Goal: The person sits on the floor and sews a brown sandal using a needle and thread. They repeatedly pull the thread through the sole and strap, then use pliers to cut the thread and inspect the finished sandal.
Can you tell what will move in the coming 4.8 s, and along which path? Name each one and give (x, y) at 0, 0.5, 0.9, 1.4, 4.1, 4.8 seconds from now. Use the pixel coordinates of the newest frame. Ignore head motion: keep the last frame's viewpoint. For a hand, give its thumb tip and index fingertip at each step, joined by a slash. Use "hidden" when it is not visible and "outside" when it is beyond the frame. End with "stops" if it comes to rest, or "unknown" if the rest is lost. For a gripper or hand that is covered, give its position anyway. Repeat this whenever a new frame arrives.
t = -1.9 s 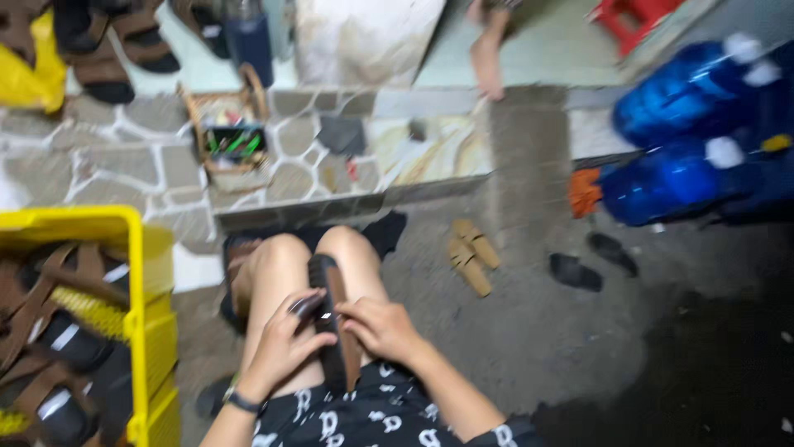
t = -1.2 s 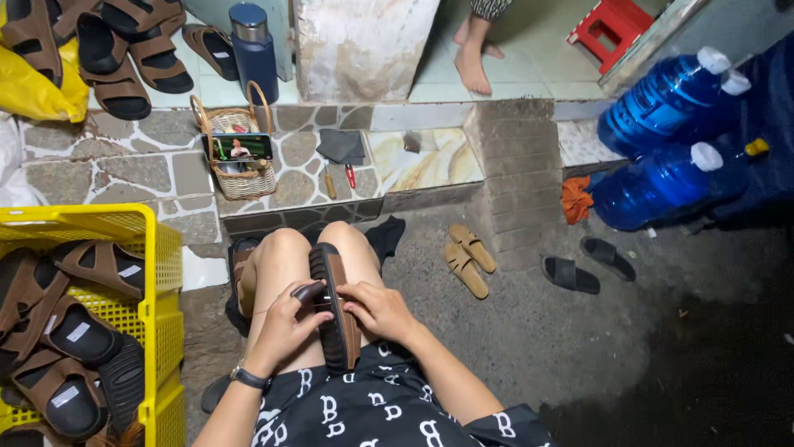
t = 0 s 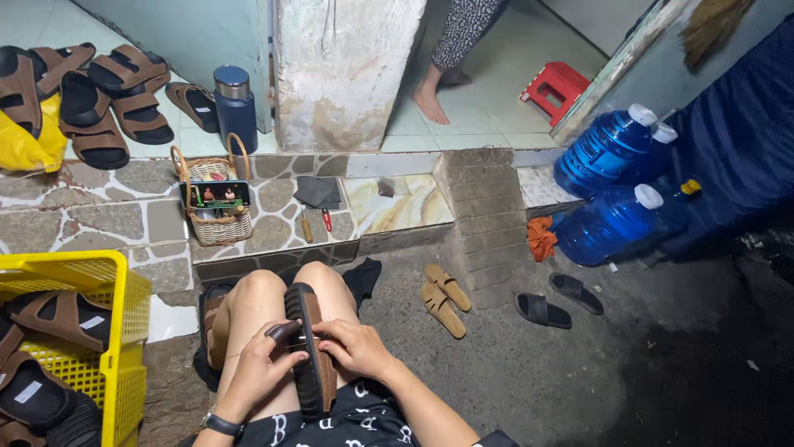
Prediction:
thin brown thread: hidden (248, 351) (243, 352) (243, 351) (349, 356) (246, 367)
left hand: (305, 356)/(300, 325) (300, 353)/(291, 316) (299, 350)/(291, 318) (299, 350)/(292, 318) (308, 359)/(297, 349) (322, 358)/(315, 350)
right hand: (322, 344)/(315, 329) (322, 345)/(318, 327) (322, 345)/(322, 334) (322, 343)/(322, 333) (365, 346)/(342, 330) (339, 358)/(338, 355)

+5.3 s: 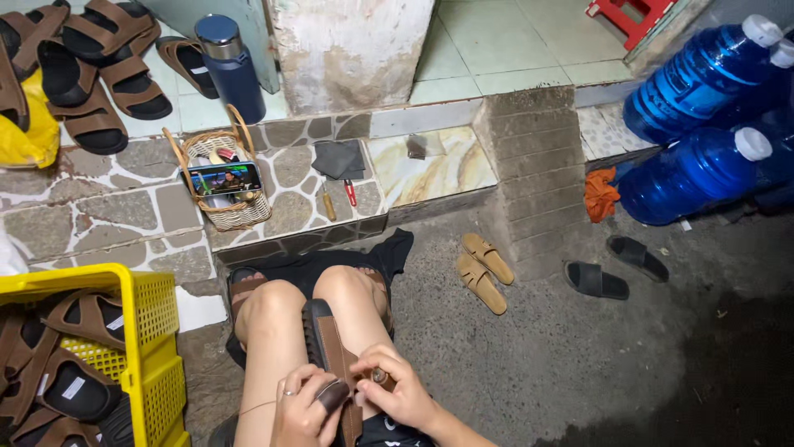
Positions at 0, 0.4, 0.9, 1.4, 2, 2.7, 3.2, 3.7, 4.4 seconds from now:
wooden-handled sewing awl: (378, 376) (377, 381) (376, 387) (374, 392) (377, 377) (365, 374) (360, 364) (362, 362) hidden
thin brown thread: (258, 406) (258, 407) (339, 377) (344, 385) (338, 384) (312, 383) (293, 379) (264, 381) (308, 368)
left hand: (344, 394)/(343, 387) (339, 391)/(322, 355) (341, 394)/(308, 403) (343, 399)/(313, 411) (252, 378)/(288, 370) (316, 398)/(295, 388) (198, 371)/(188, 371) (337, 403)/(308, 348) (326, 386)/(313, 342)
right hand: (360, 380)/(353, 370) (429, 393)/(429, 383) (373, 372)/(369, 340) (361, 393)/(353, 393) (355, 386)/(351, 386) (341, 381)/(337, 381) (368, 369)/(353, 356) (360, 376)/(340, 367) (350, 380)/(340, 371)

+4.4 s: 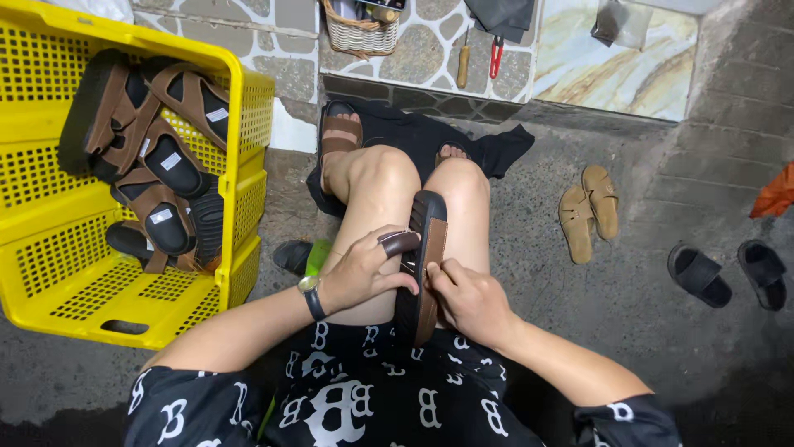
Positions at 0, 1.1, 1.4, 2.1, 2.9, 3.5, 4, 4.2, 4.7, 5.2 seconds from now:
thin brown thread: (407, 262) (419, 280) (337, 289) (410, 282) (350, 269) (348, 269) (347, 268) (348, 273) (348, 270) (462, 276)
left hand: (419, 288)/(421, 240) (415, 292)/(413, 261) (423, 281)/(430, 268) (408, 284)/(413, 265) (434, 293)/(429, 282) (430, 306)/(432, 297) (432, 303)/(435, 298) (434, 309)/(439, 311) (448, 323)/(443, 271) (420, 288)/(387, 280)
right hand: (439, 287)/(430, 272) (447, 300)/(444, 274) (465, 298)/(445, 271) (446, 306)/(423, 286) (447, 309)/(454, 271) (451, 306)/(450, 302) (452, 306)/(452, 302) (461, 294)/(458, 285) (486, 299)/(486, 296) (588, 276)/(604, 261)

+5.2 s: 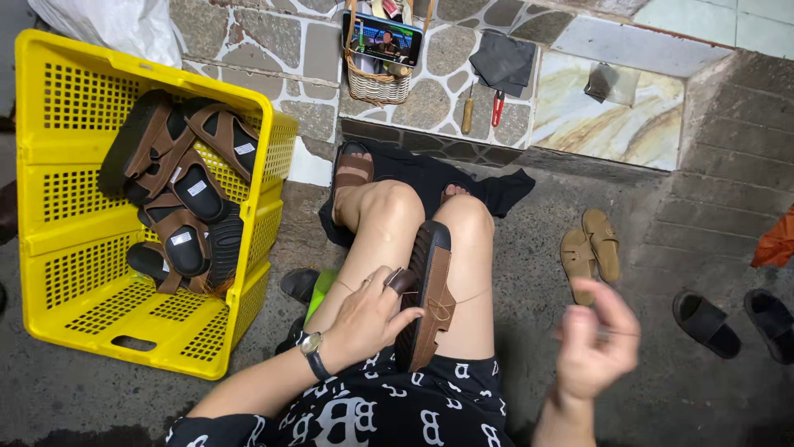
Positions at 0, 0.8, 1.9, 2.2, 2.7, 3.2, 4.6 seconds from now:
wooden-handled sewing awl: hidden (474, 334) (462, 313) (463, 303) (465, 302) (466, 303) hidden
thin brown thread: (462, 302) (434, 310) (408, 292) (394, 278) (365, 265) (360, 264) (423, 290)
left hand: (422, 312)/(390, 303) (393, 275)/(402, 285) (416, 307)/(380, 287) (378, 270)/(373, 281) (425, 321)/(425, 256) (424, 309)/(428, 257) (423, 304)/(421, 275)
right hand: (579, 306)/(593, 290) (454, 325)/(448, 319) (439, 304)/(433, 303) (451, 308)/(452, 288) (455, 312)/(443, 298) (464, 315)/(446, 296) (439, 305)/(440, 291)

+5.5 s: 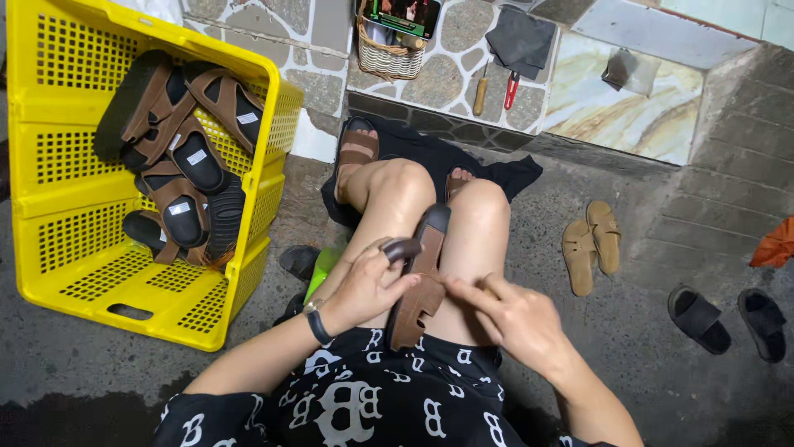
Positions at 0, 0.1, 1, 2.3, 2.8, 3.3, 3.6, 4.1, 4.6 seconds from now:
brown sandal with black sole: (418, 278) (419, 277) (434, 273) (430, 276) stops
wooden-handled sewing awl: hidden hidden (469, 312) (473, 307) (475, 299) (480, 285) (473, 282) (472, 281) hidden
thin brown thread: (351, 263) (351, 258) (366, 251) (436, 288) (414, 270) (394, 252) (370, 238) (367, 240) (363, 234)
left hand: (421, 277)/(418, 251) (425, 282)/(428, 270) (442, 314)/(438, 305) (392, 231)/(400, 236) (417, 282)/(403, 272) (360, 216)/(362, 213) (422, 288)/(416, 232) (429, 294)/(432, 239) (429, 290)/(429, 241)
right hand: (481, 303)/(449, 280) (456, 313)/(432, 289) (451, 306)/(446, 281) (451, 303)/(446, 300) (446, 294)/(442, 290) (470, 287)/(471, 275) (461, 294)/(448, 272) (465, 290)/(451, 275) (449, 285)/(442, 269)

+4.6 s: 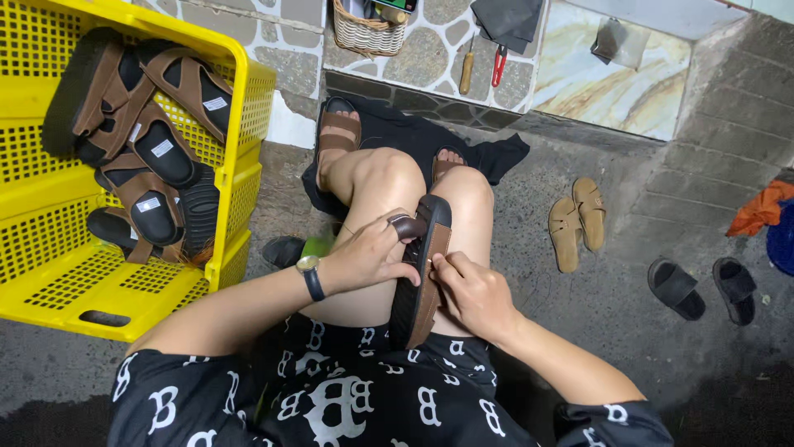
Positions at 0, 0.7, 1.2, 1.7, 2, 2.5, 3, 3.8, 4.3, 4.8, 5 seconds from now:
wooden-handled sewing awl: hidden hidden hidden hidden hidden hidden hidden (480, 292) (470, 277) (468, 268) (469, 267)
thin brown thread: (350, 230) (350, 233) (408, 264) (416, 265) (338, 279) (442, 273) (492, 263) (437, 277) (414, 258) (401, 252) (416, 255)
left hand: (422, 285)/(421, 234) (429, 286)/(431, 230) (422, 283)/(403, 257) (421, 284)/(421, 250) (445, 277)/(434, 266) (444, 291)/(434, 283) (440, 294)/(430, 266) (410, 255)/(391, 275) (420, 278)/(384, 257) (405, 259)/(399, 210) (428, 274)/(429, 229)
right hand: (442, 277)/(434, 261) (456, 284)/(446, 264) (449, 278)/(445, 260) (446, 282)/(441, 266) (473, 292)/(450, 265) (465, 287)/(463, 274) (650, 232)/(654, 225) (459, 287)/(450, 283) (452, 275)/(442, 272) (463, 277)/(445, 262) (464, 279)/(447, 264)

